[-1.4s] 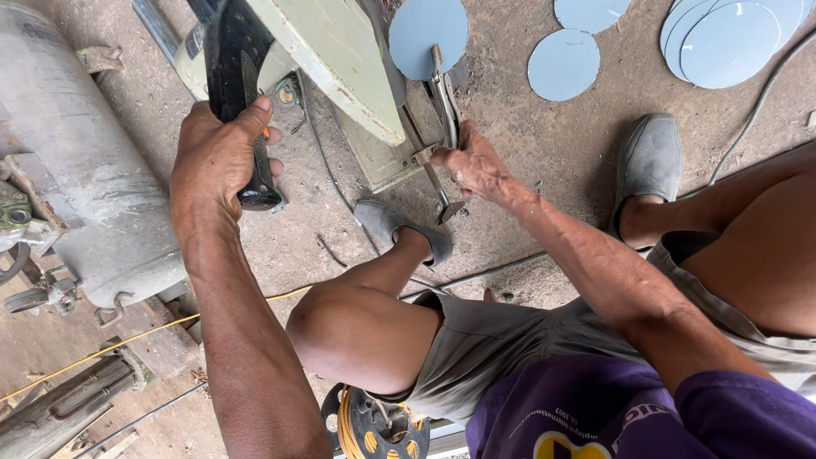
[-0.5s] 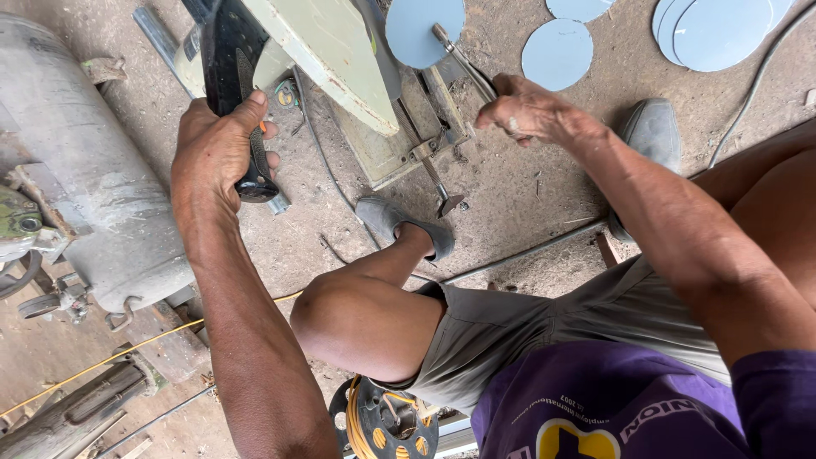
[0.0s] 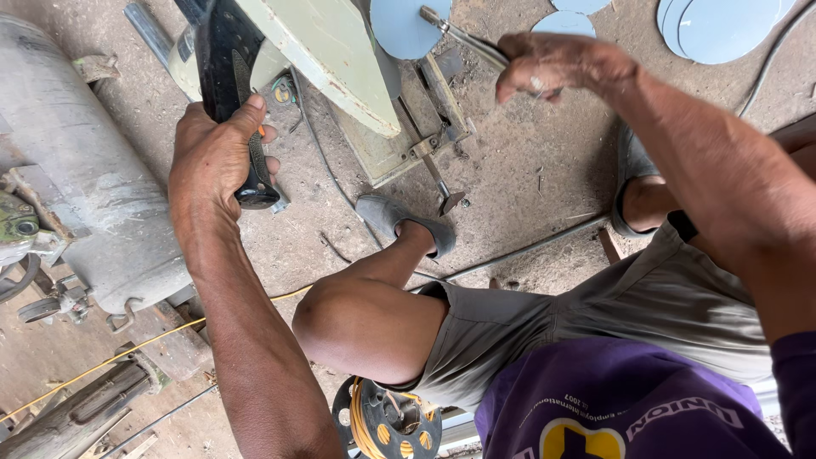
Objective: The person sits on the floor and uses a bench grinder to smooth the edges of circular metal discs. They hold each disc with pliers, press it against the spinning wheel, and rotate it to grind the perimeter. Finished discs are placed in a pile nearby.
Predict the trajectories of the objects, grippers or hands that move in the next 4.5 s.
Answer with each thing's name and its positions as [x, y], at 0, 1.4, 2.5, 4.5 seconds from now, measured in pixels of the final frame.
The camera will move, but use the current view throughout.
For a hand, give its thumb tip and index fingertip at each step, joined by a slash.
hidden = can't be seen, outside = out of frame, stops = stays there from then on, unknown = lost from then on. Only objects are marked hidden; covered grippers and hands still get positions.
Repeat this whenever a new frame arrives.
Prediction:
light blue metal disc: [409, 18] [410, 7] [427, 39] [425, 47]
locking pliers: [477, 46] [457, 24] [487, 23] [498, 29]
right hand: [498, 99]/[501, 83] [484, 58]/[478, 41] [533, 35]/[523, 15] [552, 20]/outside

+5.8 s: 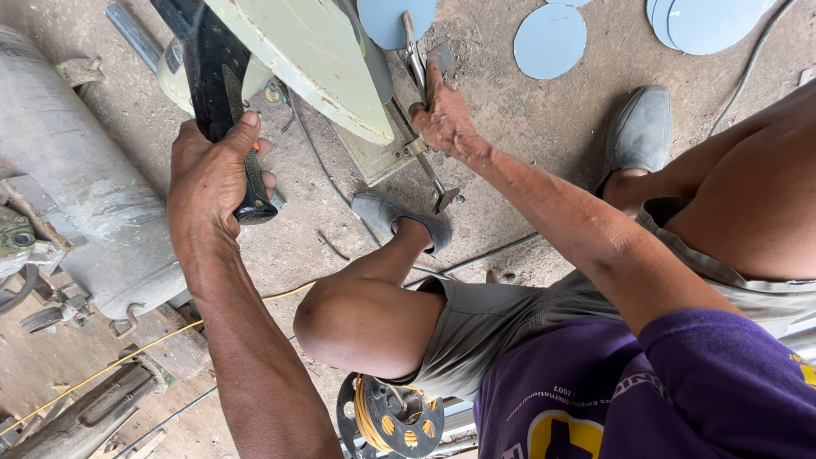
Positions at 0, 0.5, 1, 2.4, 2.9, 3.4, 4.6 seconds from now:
light blue metal disc: [396, 13] [404, 23] [408, 32] [407, 30] [414, 41] [422, 51] [408, 60]
locking pliers: [417, 64] [434, 76] [458, 62] [463, 43] [475, 43] [473, 41] [442, 121]
right hand: [424, 112]/[433, 58] [448, 120]/[449, 69] [478, 99]/[462, 81] [483, 82]/[472, 49] [497, 81]/[482, 42] [514, 44]/[503, 31] [446, 163]/[461, 139]

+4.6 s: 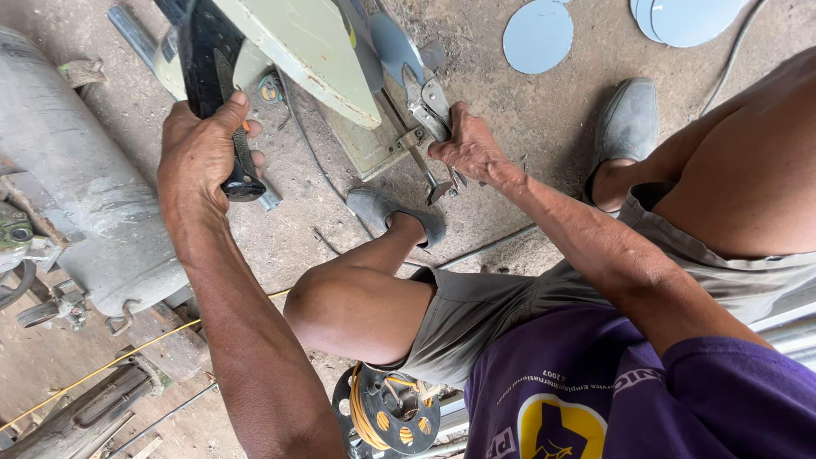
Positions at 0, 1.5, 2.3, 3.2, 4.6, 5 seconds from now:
light blue metal disc: [396, 50] [397, 51] [432, 31] [401, 45] [400, 73] [429, 43]
locking pliers: [431, 110] [415, 104] [474, 107] [445, 85] [453, 108] [469, 108]
right hand: [435, 152]/[449, 128] [411, 124]/[419, 133] [464, 148]/[467, 112] [449, 108]/[454, 103] [465, 141]/[463, 117] [465, 138]/[472, 125]

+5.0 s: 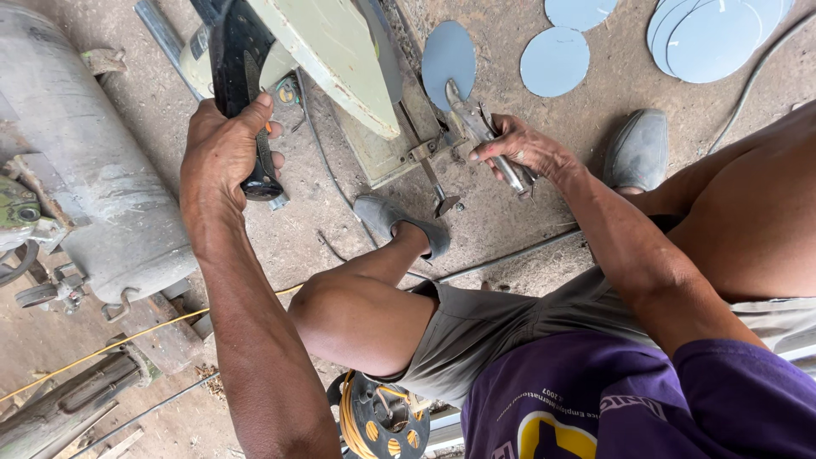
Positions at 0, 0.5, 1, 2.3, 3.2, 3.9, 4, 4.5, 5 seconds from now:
light blue metal disc: [447, 64] [416, 72] [428, 82] [416, 53] [427, 32] [418, 69] [421, 80] [423, 75] [428, 26]
locking pliers: [482, 130] [464, 129] [474, 106] [442, 99] [440, 92] [440, 130] [446, 136] [460, 128] [457, 68]
right hand: [476, 159]/[484, 147] [469, 162]/[468, 137] [485, 134]/[480, 112] [445, 134]/[452, 110] [436, 130]/[456, 116] [440, 166]/[455, 153] [455, 169]/[463, 152] [454, 164]/[459, 135] [467, 105]/[467, 69]

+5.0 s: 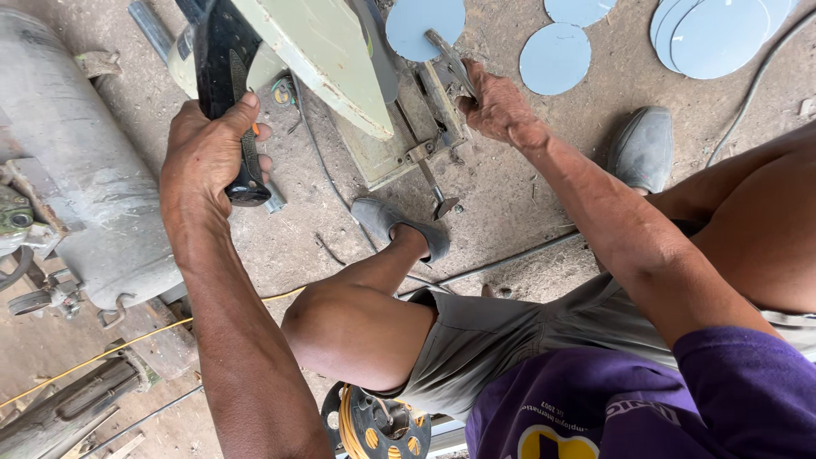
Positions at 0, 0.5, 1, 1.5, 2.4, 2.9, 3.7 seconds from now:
locking pliers: [455, 66] [436, 81] [466, 67] [485, 35] [472, 30] [478, 52] [455, 87]
left hand: [254, 97]/[245, 107] [252, 96]/[242, 103] [253, 100]/[245, 104] [267, 96]/[236, 117] [258, 91]/[225, 106] stops
right hand: [465, 105]/[465, 67] [450, 121]/[447, 77] [485, 98]/[472, 90] [508, 59]/[508, 38] [496, 44]/[495, 23] [463, 83]/[471, 44] [442, 107]/[448, 99]

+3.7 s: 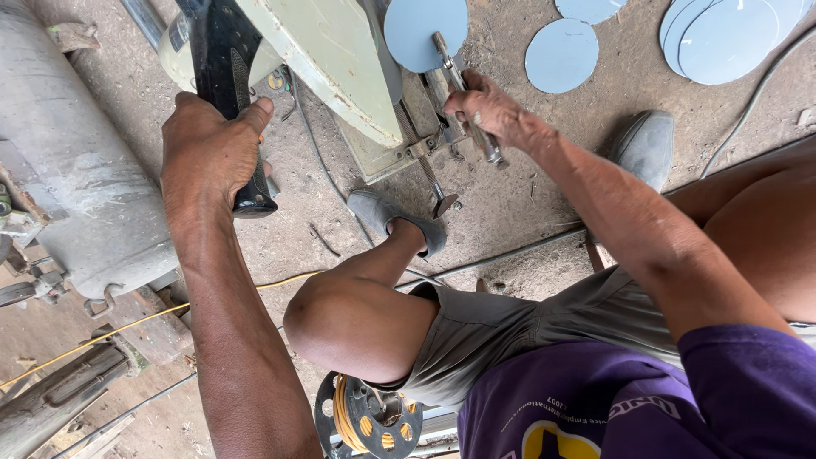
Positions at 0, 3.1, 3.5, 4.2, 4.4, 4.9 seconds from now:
locking pliers: [460, 89] [488, 2] [480, 9] [478, 12] [468, 8] [476, 5]
right hand: [446, 108]/[453, 101] [511, 4]/outside [509, 21]/outside [504, 29]/[495, 6] [506, 16]/outside [506, 20]/[507, 20]

